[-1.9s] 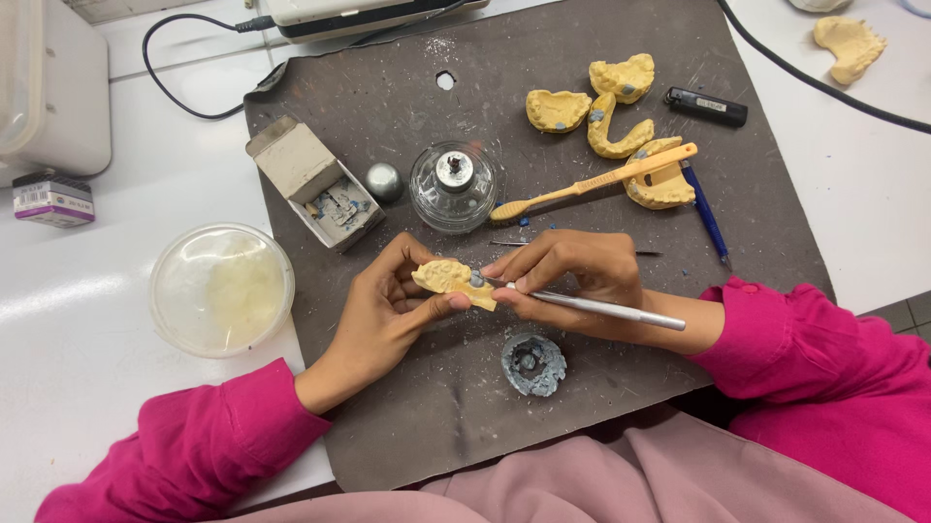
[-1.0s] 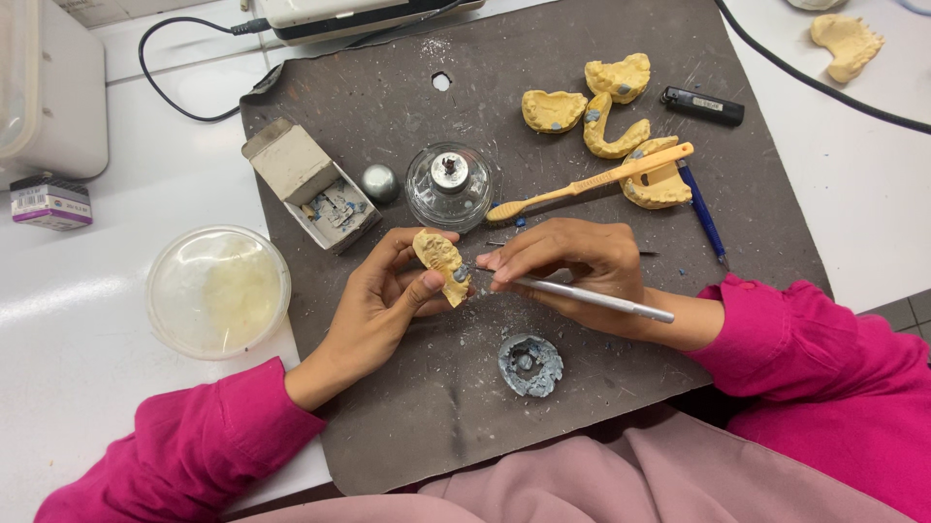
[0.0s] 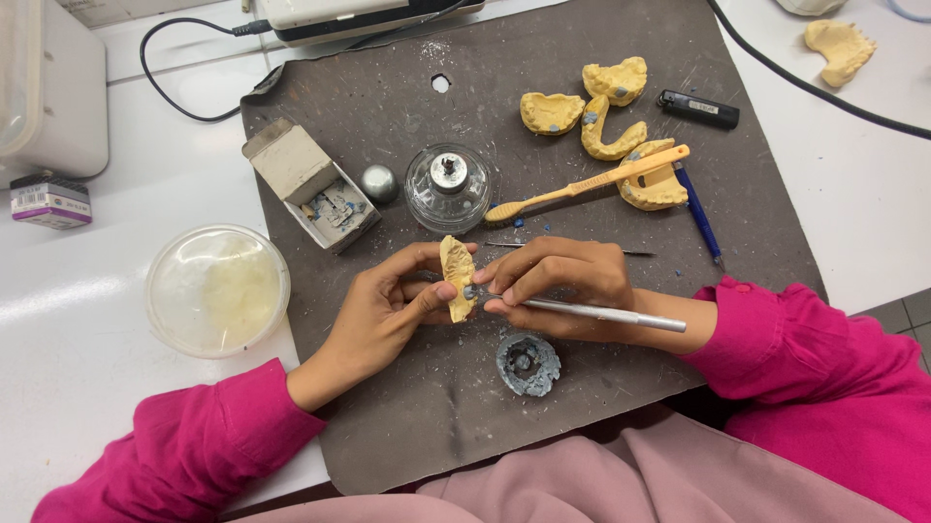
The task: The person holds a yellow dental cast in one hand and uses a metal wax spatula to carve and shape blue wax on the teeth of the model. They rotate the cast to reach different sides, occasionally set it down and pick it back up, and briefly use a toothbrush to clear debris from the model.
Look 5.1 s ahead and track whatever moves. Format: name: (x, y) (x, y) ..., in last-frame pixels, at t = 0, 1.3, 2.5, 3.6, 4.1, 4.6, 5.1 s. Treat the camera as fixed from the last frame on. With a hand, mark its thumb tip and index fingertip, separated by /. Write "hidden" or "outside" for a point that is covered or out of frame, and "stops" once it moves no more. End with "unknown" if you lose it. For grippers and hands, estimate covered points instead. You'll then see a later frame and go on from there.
silver metal wax carving knife: (580, 309) (584, 289) (578, 311) stops

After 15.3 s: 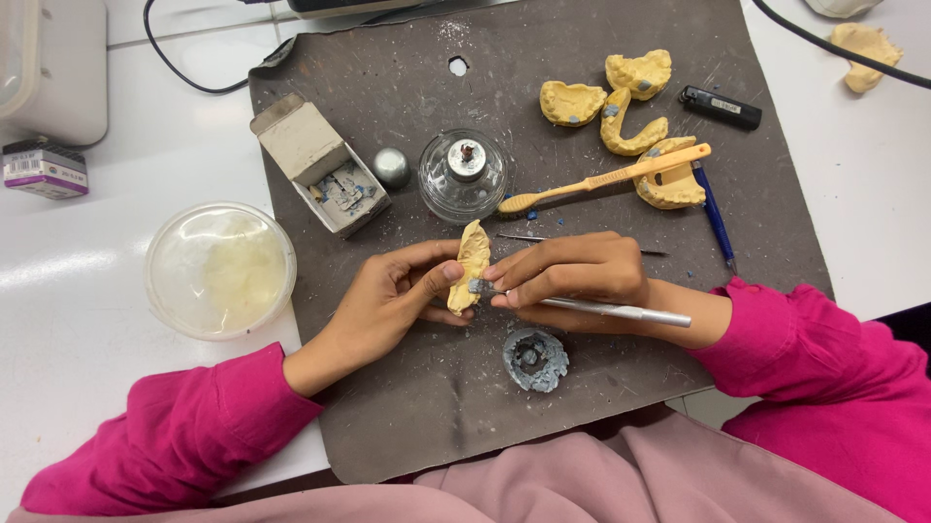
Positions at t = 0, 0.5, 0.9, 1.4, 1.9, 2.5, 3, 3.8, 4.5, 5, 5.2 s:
yellow dental cast with blue wax: (471, 267) (470, 267) (470, 268) (469, 268) (461, 269) (466, 273) (467, 273) (467, 271) (464, 269) (454, 269) (447, 266)
left hand: (452, 267)/(478, 249) (452, 267)/(478, 253) (454, 269)/(476, 252) (453, 270)/(476, 255) (452, 269)/(475, 248) (459, 274)/(478, 253) (461, 276)/(480, 254) (461, 277)/(475, 256) (454, 267)/(482, 246) (448, 273)/(463, 244) (448, 271)/(454, 249)
right hand: (504, 307)/(513, 298) (502, 307)/(507, 299) (502, 309)/(505, 299) (498, 305)/(505, 298) (506, 284)/(524, 271) (503, 305)/(507, 297) (505, 309)/(511, 298) (501, 307)/(505, 299) (508, 300)/(515, 294) (523, 265)/(505, 257) (515, 271)/(476, 271)

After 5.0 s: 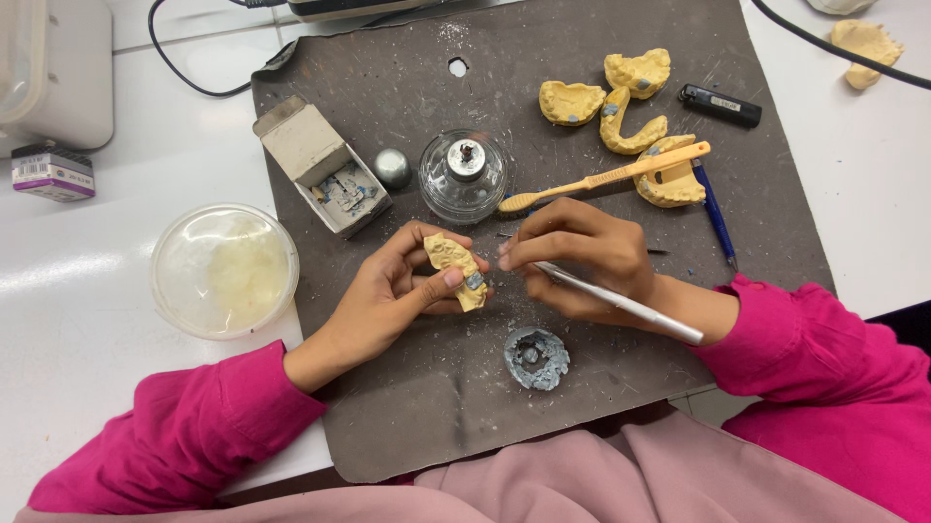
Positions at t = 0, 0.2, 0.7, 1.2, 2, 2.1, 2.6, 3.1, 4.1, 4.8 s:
yellow dental cast with blue wax: (457, 269) (450, 266) (450, 276) (456, 282) (460, 288) (460, 288) (460, 284) (459, 284) (453, 276) (475, 284)
silver metal wax carving knife: (601, 293) (588, 308) (598, 300) (593, 286) (583, 315) (583, 315) (579, 321) (575, 327) (579, 326) (599, 271)
left hand: (451, 273)/(465, 244) (451, 271)/(456, 249) (461, 289)/(442, 255) (465, 295)/(465, 265) (469, 300)/(466, 272) (470, 299)/(467, 271) (471, 299)/(466, 271) (473, 299)/(465, 269) (470, 298)/(457, 271) (480, 317)/(486, 238)
right hand: (525, 264)/(508, 256) (517, 270)/(478, 271) (527, 271)/(499, 265) (511, 278)/(535, 263) (508, 305)/(525, 296) (505, 305)/(525, 297) (508, 308)/(518, 301) (508, 311)/(516, 300) (503, 296)/(521, 296) (521, 279)/(527, 268)

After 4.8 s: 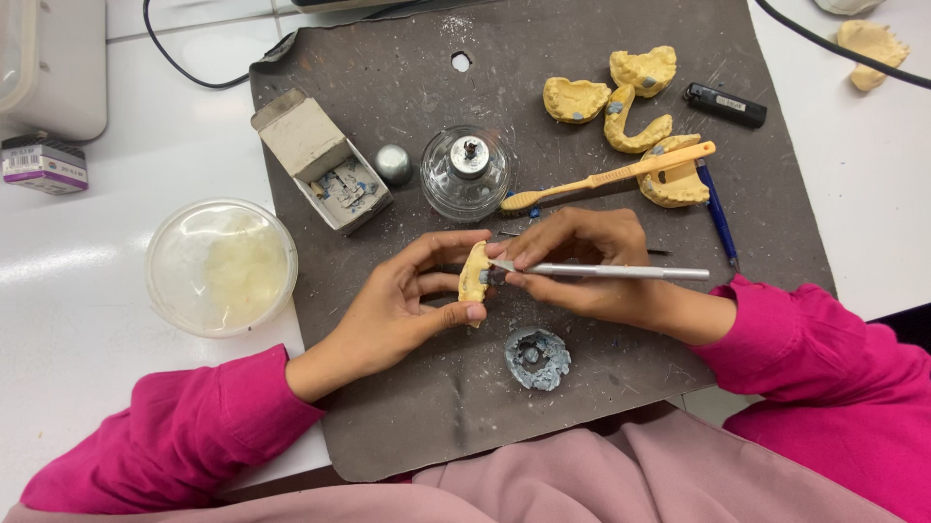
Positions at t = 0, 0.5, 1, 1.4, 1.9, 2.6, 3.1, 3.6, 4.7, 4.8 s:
silver metal wax carving knife: (599, 270) (600, 296) (597, 299) (598, 298) (597, 299) (593, 298) (595, 298) (598, 301) stops
right hand: (521, 277)/(528, 266) (509, 289)/(534, 283) (507, 290)/(528, 285) (505, 291)/(528, 287) (506, 288)/(525, 285) (504, 290)/(522, 284) (505, 294)/(521, 286) (509, 296)/(523, 287) stops

